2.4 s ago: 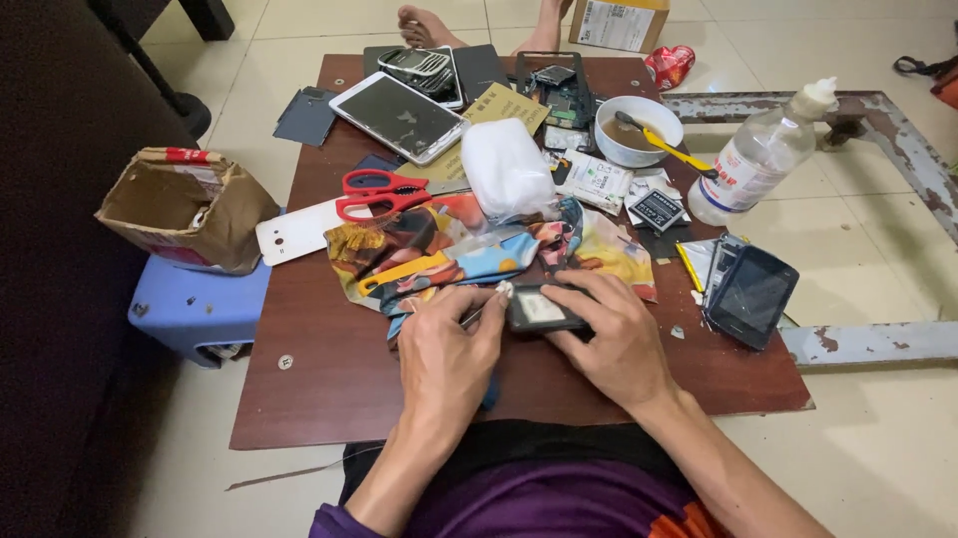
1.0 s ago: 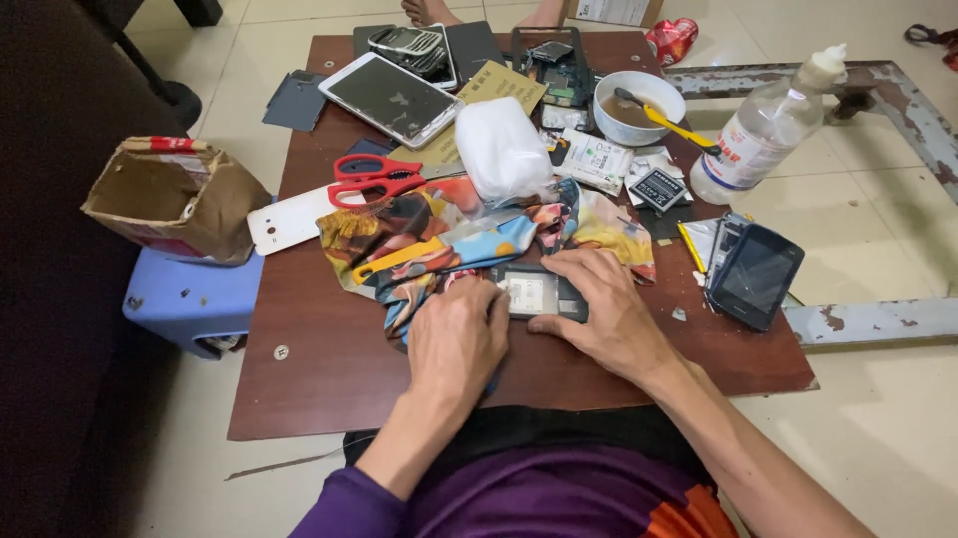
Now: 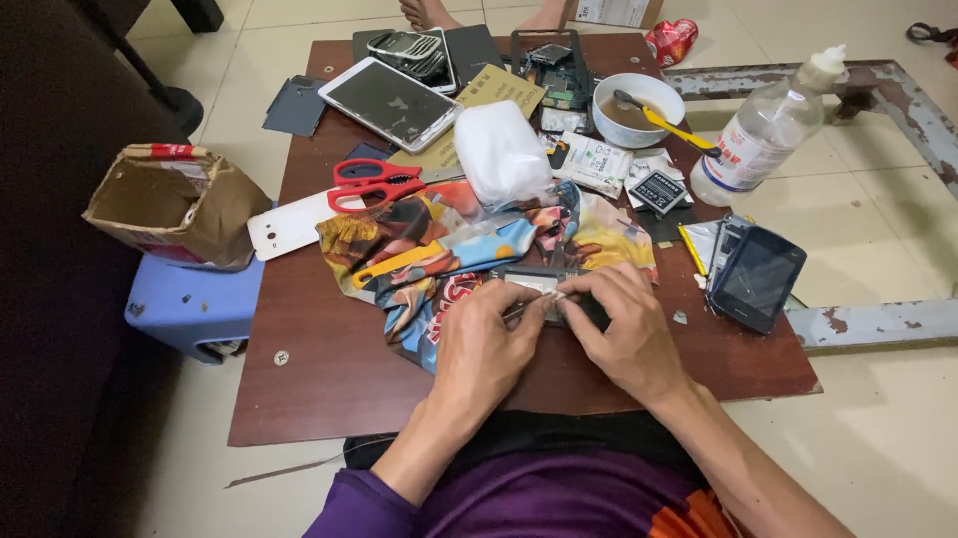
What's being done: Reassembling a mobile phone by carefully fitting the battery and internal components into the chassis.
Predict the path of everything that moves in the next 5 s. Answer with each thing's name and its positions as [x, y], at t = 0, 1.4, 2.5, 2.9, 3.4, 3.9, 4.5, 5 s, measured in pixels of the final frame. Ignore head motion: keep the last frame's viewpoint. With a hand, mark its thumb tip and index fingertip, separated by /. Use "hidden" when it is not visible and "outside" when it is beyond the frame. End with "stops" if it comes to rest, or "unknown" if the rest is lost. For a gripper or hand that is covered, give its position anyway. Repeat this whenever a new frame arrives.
black phone chassis with white label: [545, 294] [571, 292] [577, 289] [569, 281] [567, 282] [571, 287] [567, 281] [566, 278]
metal tweezers with cotton wad: [527, 306] [504, 279] [557, 275] [590, 291] [589, 292] hidden hidden hidden
left hand: [544, 310]/[542, 305] [517, 275]/[514, 279] [566, 278]/[563, 277] [597, 304]/[592, 302] [592, 306]/[590, 308] [559, 285]/[559, 284] [544, 275]/[541, 275] [534, 275]/[534, 276]
right hand: [562, 302]/[558, 290] [567, 319]/[604, 290] [563, 312]/[597, 303] [582, 314]/[606, 308] [580, 313]/[603, 314] [563, 304]/[597, 311] [559, 303]/[599, 311] [565, 304]/[602, 302]

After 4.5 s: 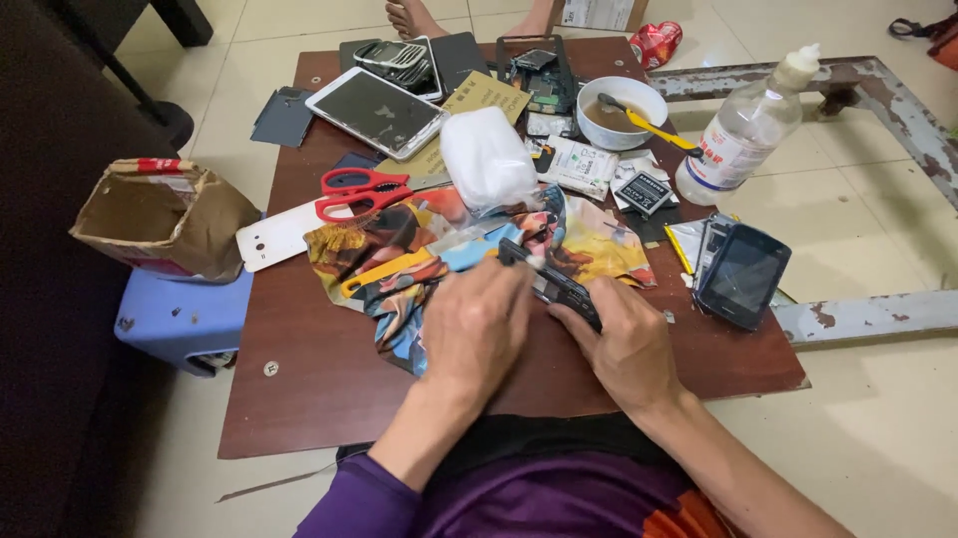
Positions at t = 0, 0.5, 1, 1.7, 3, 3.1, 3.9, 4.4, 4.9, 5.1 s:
metal tweezers with cotton wad: hidden hidden [513, 259] [481, 266] [497, 258] [501, 263] [497, 277] [484, 277] [510, 303] [487, 295]
left hand: [529, 279]/[527, 279] [520, 279]/[520, 280] [520, 259]/[522, 258] [493, 261]/[493, 261] [510, 252]/[510, 252] [513, 255]/[516, 255] [512, 273]/[510, 277] [498, 270]/[494, 273] [528, 294]/[525, 296] [491, 278]/[492, 279]
right hand: [547, 306]/[586, 313] [554, 307]/[590, 304] [549, 304]/[580, 294] [570, 326]/[582, 244] [581, 294]/[584, 280] [581, 294]/[582, 282] [588, 297]/[576, 276] [591, 301]/[566, 271] [592, 302]/[561, 271] [584, 304]/[560, 271]

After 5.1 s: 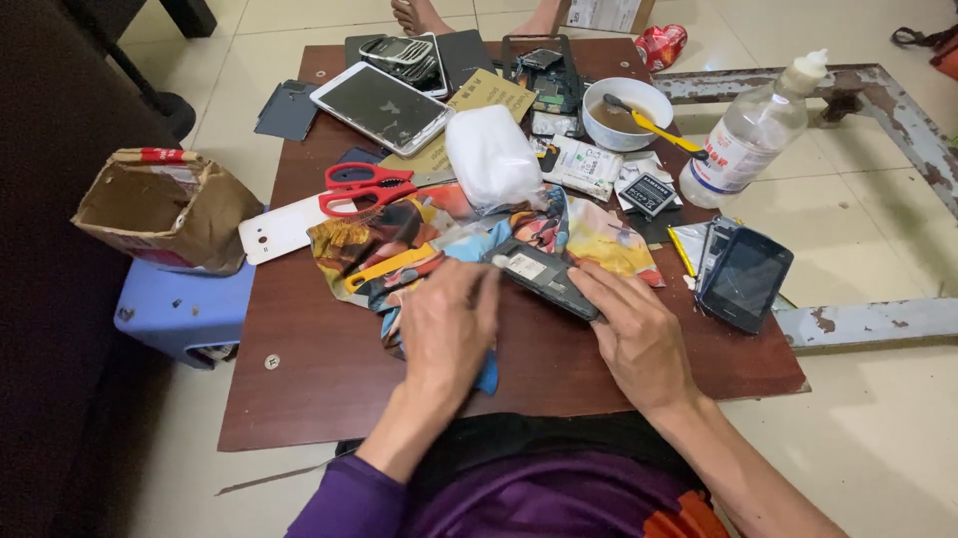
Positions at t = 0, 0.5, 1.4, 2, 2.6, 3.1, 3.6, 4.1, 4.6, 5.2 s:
black phone chassis with white label: [545, 279] [539, 280] [541, 302] [542, 301] [540, 301] [541, 301] [542, 303] [572, 303] [586, 303] [580, 305]
metal tweezers with cotton wad: [489, 293] [436, 273] [469, 298] [476, 295] [478, 281] [475, 291] [475, 289] [475, 280] [505, 287] [503, 299]
left hand: [495, 277]/[495, 278] [454, 263]/[455, 267] [482, 296]/[481, 294] [491, 295]/[489, 304] [487, 277]/[489, 288] [484, 293]/[489, 303] [488, 291]/[486, 296] [485, 282]/[489, 288] [511, 293]/[518, 302] [519, 307]/[523, 314]
right hand: [586, 304]/[563, 271] [588, 308]/[559, 274] [534, 330]/[552, 269] [528, 317]/[543, 269] [522, 322]/[539, 273] [529, 319]/[542, 268] [530, 324]/[541, 267] [542, 345]/[585, 266] [551, 340]/[606, 258] [544, 344]/[595, 262]

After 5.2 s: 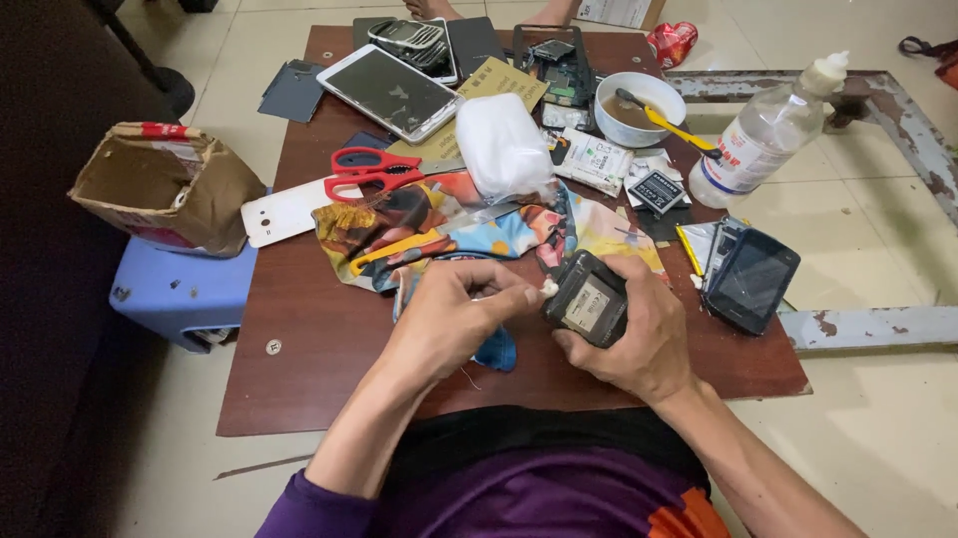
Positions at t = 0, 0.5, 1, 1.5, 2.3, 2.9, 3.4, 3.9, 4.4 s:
black phone chassis with white label: [588, 300] [587, 295] [589, 288] [585, 295] [581, 295] [560, 292] [598, 279] [602, 244] [602, 249]
metal tweezers with cotton wad: [513, 291] [507, 292] [501, 304] [504, 299] [506, 297] [501, 296] [492, 289] [509, 290] [504, 289]
left hand: [530, 300]/[533, 307] [522, 303]/[525, 310] [524, 313]/[523, 317] [522, 309]/[523, 314] [529, 300]/[529, 301] [512, 298]/[509, 298] [503, 280]/[496, 280] [522, 291]/[513, 293] [520, 297]/[509, 299]
right hand: [551, 339]/[605, 258] [551, 331]/[599, 256] [552, 320]/[601, 254] [551, 328]/[596, 257] [547, 336]/[588, 258] [534, 314]/[569, 259] [609, 250]/[609, 254] [639, 236]/[638, 247] [625, 236]/[620, 243]

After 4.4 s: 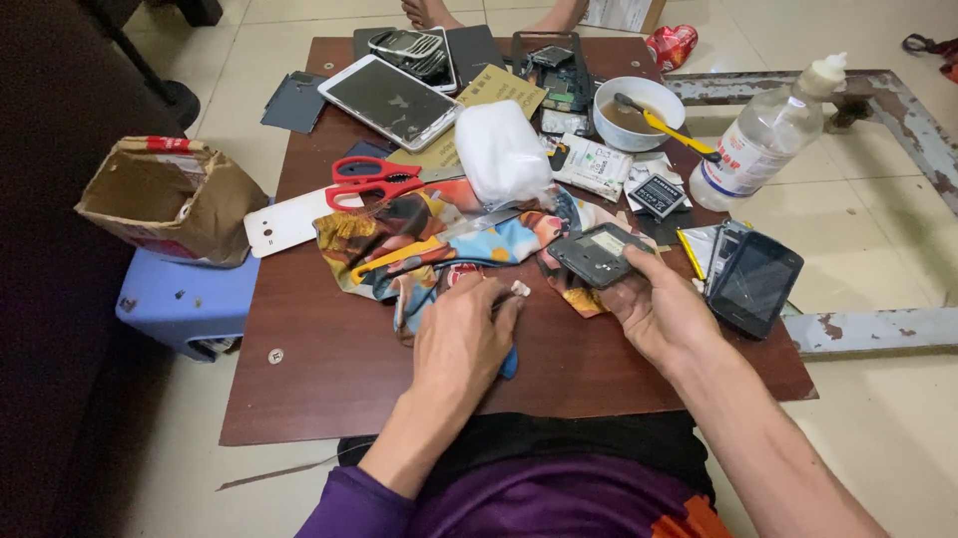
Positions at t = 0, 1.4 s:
black phone chassis with white label: [600, 254] [583, 264]
metal tweezers with cotton wad: [503, 296] [521, 309]
left hand: [519, 303]/[508, 305] [539, 308]/[541, 307]
right hand: [623, 241]/[618, 248] [592, 256]/[603, 253]

